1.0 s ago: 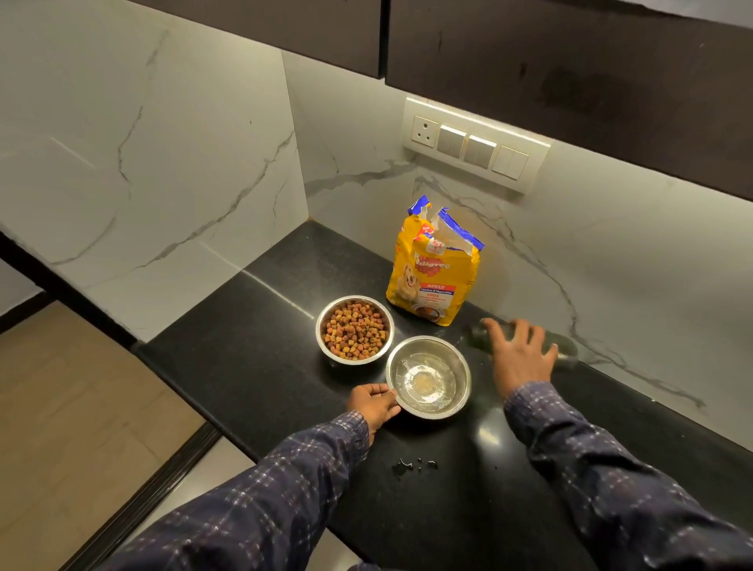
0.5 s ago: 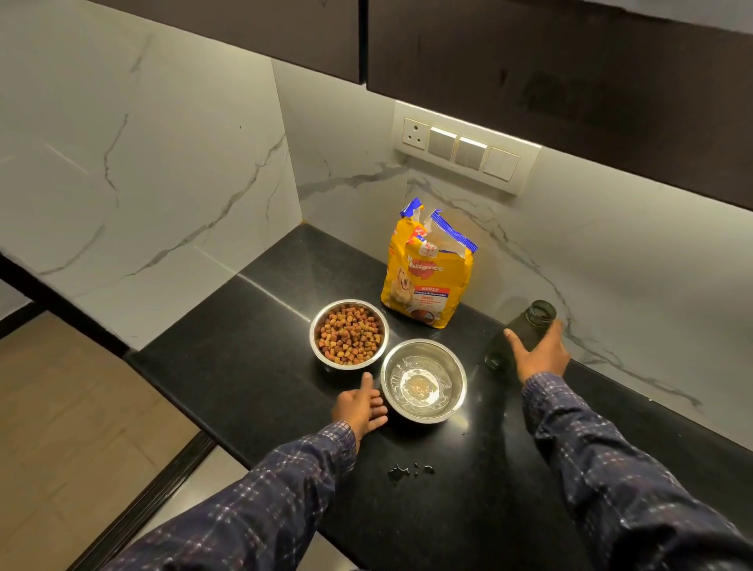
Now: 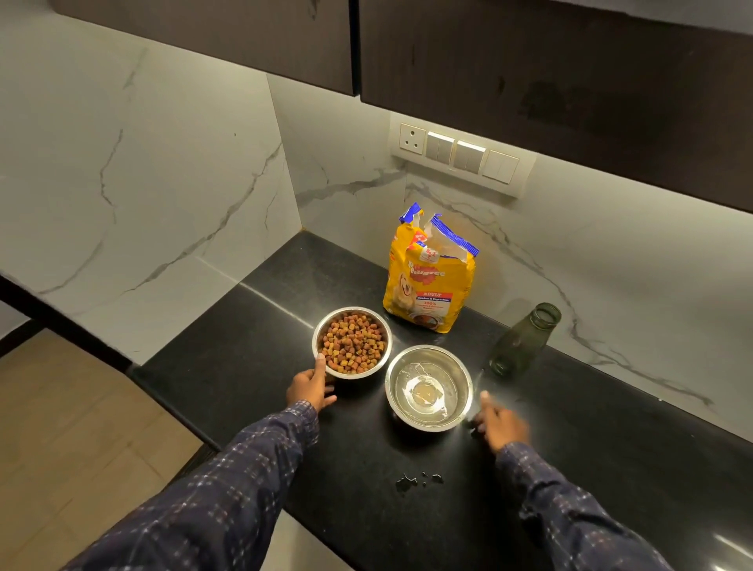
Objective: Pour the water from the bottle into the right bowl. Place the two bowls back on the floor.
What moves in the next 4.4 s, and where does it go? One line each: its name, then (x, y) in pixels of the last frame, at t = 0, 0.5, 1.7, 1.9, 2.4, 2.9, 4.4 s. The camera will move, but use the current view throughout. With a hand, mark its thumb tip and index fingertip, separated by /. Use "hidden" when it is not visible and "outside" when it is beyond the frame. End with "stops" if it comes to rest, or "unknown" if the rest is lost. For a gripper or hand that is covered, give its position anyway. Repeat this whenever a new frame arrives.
steel bowl of kibble: (352, 344) (349, 345) outside outside outside outside (36, 499)
steel bowl of water: (428, 389) (427, 387) (80, 446) outside outside outside (106, 441)
left hand: (323, 356)/(329, 373) (324, 364)/(330, 363) outside outside outside outside (27, 523)/(44, 524)
right hand: (484, 395)/(477, 424) (436, 417)/(427, 429) (120, 458)/(114, 482) (28, 492)/(23, 504) outside outside (122, 441)/(126, 449)

